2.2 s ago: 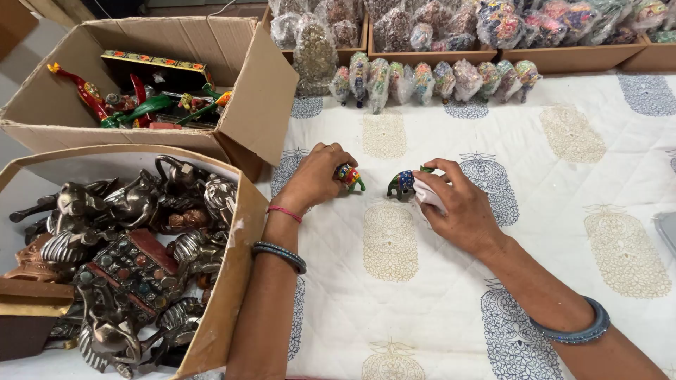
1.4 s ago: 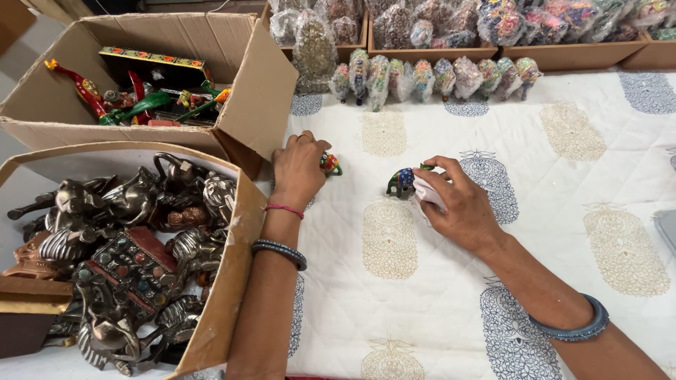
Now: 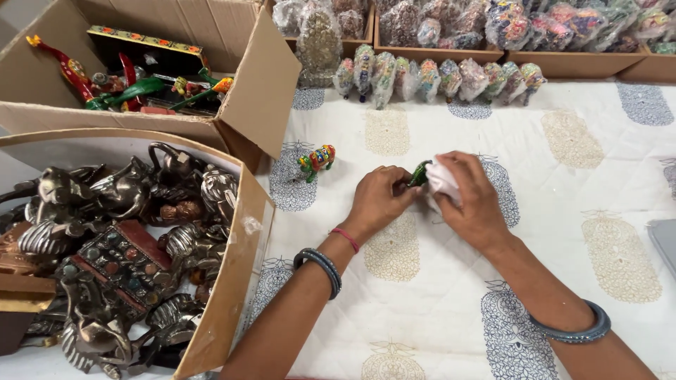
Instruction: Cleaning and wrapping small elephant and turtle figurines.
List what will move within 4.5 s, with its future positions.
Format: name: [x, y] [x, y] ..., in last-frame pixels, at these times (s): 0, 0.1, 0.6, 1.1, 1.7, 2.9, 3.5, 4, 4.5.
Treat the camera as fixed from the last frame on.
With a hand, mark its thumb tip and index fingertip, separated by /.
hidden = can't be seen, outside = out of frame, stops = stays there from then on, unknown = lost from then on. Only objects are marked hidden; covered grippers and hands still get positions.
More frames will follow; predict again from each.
dark green animal figurine with blue back: [418, 176] [416, 174] [417, 175] [423, 177] [424, 179] [413, 182] [415, 183] [406, 173] [405, 174]
white cleaning cloth: [441, 180] [437, 183] [442, 183] [447, 186] [446, 187] [456, 194] [449, 200] [456, 187] [433, 191]
left hand: [418, 192]/[409, 185] [418, 191]/[408, 185] [415, 189]/[408, 183] [421, 190]/[411, 187] [417, 203]/[414, 196] [410, 191]/[405, 173] [412, 193]/[404, 173] [407, 185]/[396, 165] [401, 184]/[398, 169]
right hand: [435, 196]/[437, 159] [433, 202]/[428, 162] [441, 198]/[445, 159] [428, 197]/[433, 165] [423, 199]/[431, 165] [454, 170]/[453, 158] [434, 192]/[433, 180] [454, 169]/[466, 149] [423, 197]/[432, 177]

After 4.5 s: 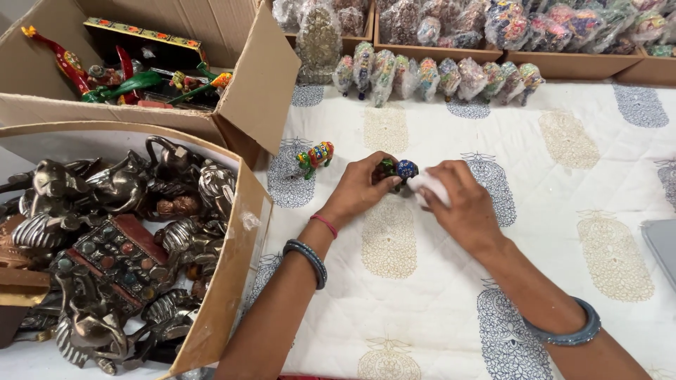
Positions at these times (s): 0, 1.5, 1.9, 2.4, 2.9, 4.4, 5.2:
right hand: [420, 195]/[429, 174] [431, 189]/[429, 174] [435, 190]/[431, 174] [418, 197]/[411, 179] [421, 208]/[417, 202] [428, 194]/[420, 173] [418, 204]/[407, 191]

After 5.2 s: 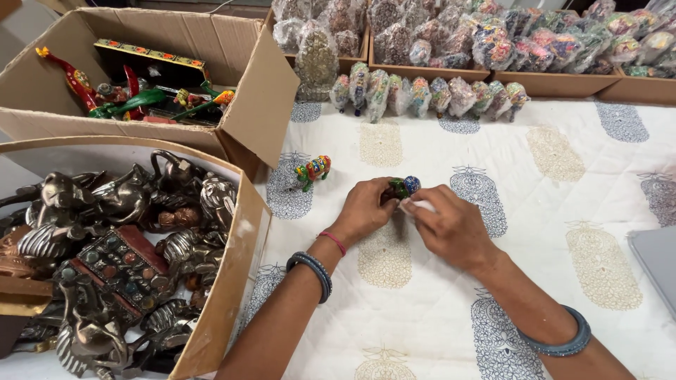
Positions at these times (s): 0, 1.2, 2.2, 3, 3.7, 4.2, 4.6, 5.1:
dark green animal figurine with blue back: [407, 187] [410, 188] [421, 191] [406, 187] stops
white cleaning cloth: [414, 206] [418, 205] [436, 205] [428, 199] [436, 198] [428, 201] stops
left hand: [395, 202]/[401, 186] [398, 204]/[406, 185] [399, 203]/[411, 175] [405, 199]/[398, 180] stops
right hand: [414, 217]/[404, 205] [414, 215]/[407, 205] [419, 203]/[427, 187] [417, 205]/[419, 186] [430, 196]/[431, 182] [424, 206]/[424, 191] [423, 203]/[420, 187] [426, 207]/[423, 193]

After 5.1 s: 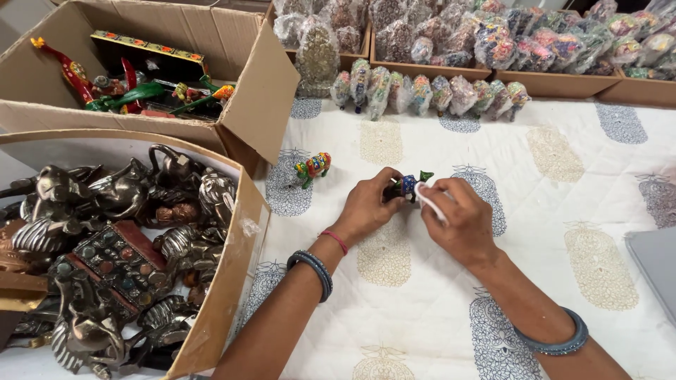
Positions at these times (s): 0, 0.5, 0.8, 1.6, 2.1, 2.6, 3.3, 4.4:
dark green animal figurine with blue back: [408, 186] [407, 185] [409, 186] [408, 185] [412, 189] [416, 192] [406, 183] [432, 182]
white cleaning cloth: [429, 201] [423, 205] [428, 198] [420, 207] [431, 200] [437, 202] [420, 200] [449, 194]
left hand: [403, 202]/[400, 180] [402, 201]/[399, 180] [403, 201]/[400, 180] [401, 200]/[399, 180] [407, 206]/[403, 186] [412, 210]/[403, 191] [404, 199]/[398, 185] [418, 195]/[420, 183]
right hand: [425, 205]/[422, 190] [417, 211]/[413, 198] [424, 203]/[421, 188] [418, 214]/[410, 201] [424, 204]/[422, 188] [431, 201]/[430, 188] [423, 211]/[408, 202] [428, 192]/[444, 166]

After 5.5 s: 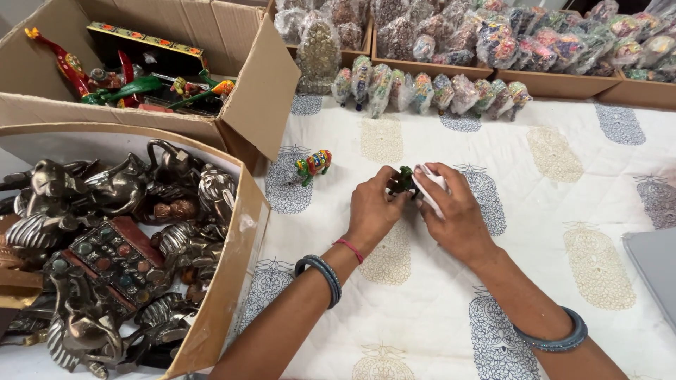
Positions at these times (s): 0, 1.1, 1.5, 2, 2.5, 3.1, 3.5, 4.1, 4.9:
white cleaning cloth: [430, 189] [433, 191] [438, 193] [432, 188] [427, 195] [434, 189] [441, 192] [437, 193] [445, 195]
left hand: [409, 192]/[400, 181] [410, 195]/[397, 183] [411, 200]/[403, 187] [409, 197]/[399, 185] [400, 197]/[392, 181] [400, 198]/[408, 179] [404, 199]/[403, 182] [411, 202]/[395, 189] [399, 191]/[382, 177]
right hand: [420, 206]/[415, 173] [431, 206]/[427, 174] [434, 200]/[429, 174] [434, 205]/[418, 175] [430, 205]/[414, 197] [442, 203]/[418, 185] [442, 204]/[430, 183] [439, 205]/[431, 185] [422, 216]/[412, 208]

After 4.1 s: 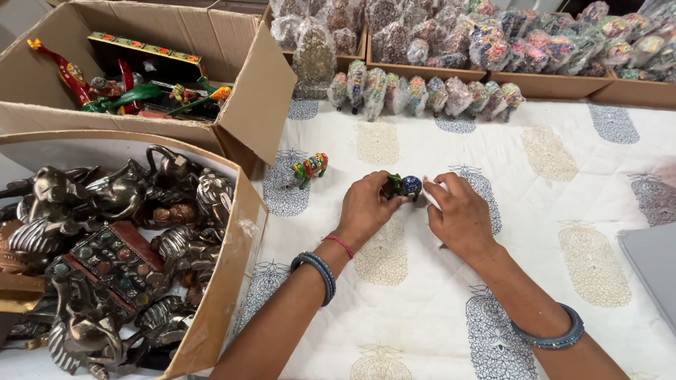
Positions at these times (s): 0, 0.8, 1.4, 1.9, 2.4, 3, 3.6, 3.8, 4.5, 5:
dark green animal figurine with blue back: [407, 186] [391, 177] [392, 180] [392, 180] [392, 180] [392, 180] [392, 180] [392, 180] [419, 170] [420, 185]
white cleaning cloth: [433, 194] [441, 196] [441, 197] [439, 198] [438, 200] [338, 196] [328, 224] [321, 227] stops
left hand: [407, 202]/[391, 190] [395, 192]/[378, 178] [407, 201]/[412, 199] unknown
right hand: [435, 206]/[427, 185] [418, 217]/[409, 208] [419, 216]/[409, 204] [419, 217]/[408, 209] [423, 218]/[409, 210] [336, 213]/[311, 202] [346, 206]/[341, 186] [398, 194]/[403, 157] [414, 183]/[419, 148] [413, 202]/[428, 145]

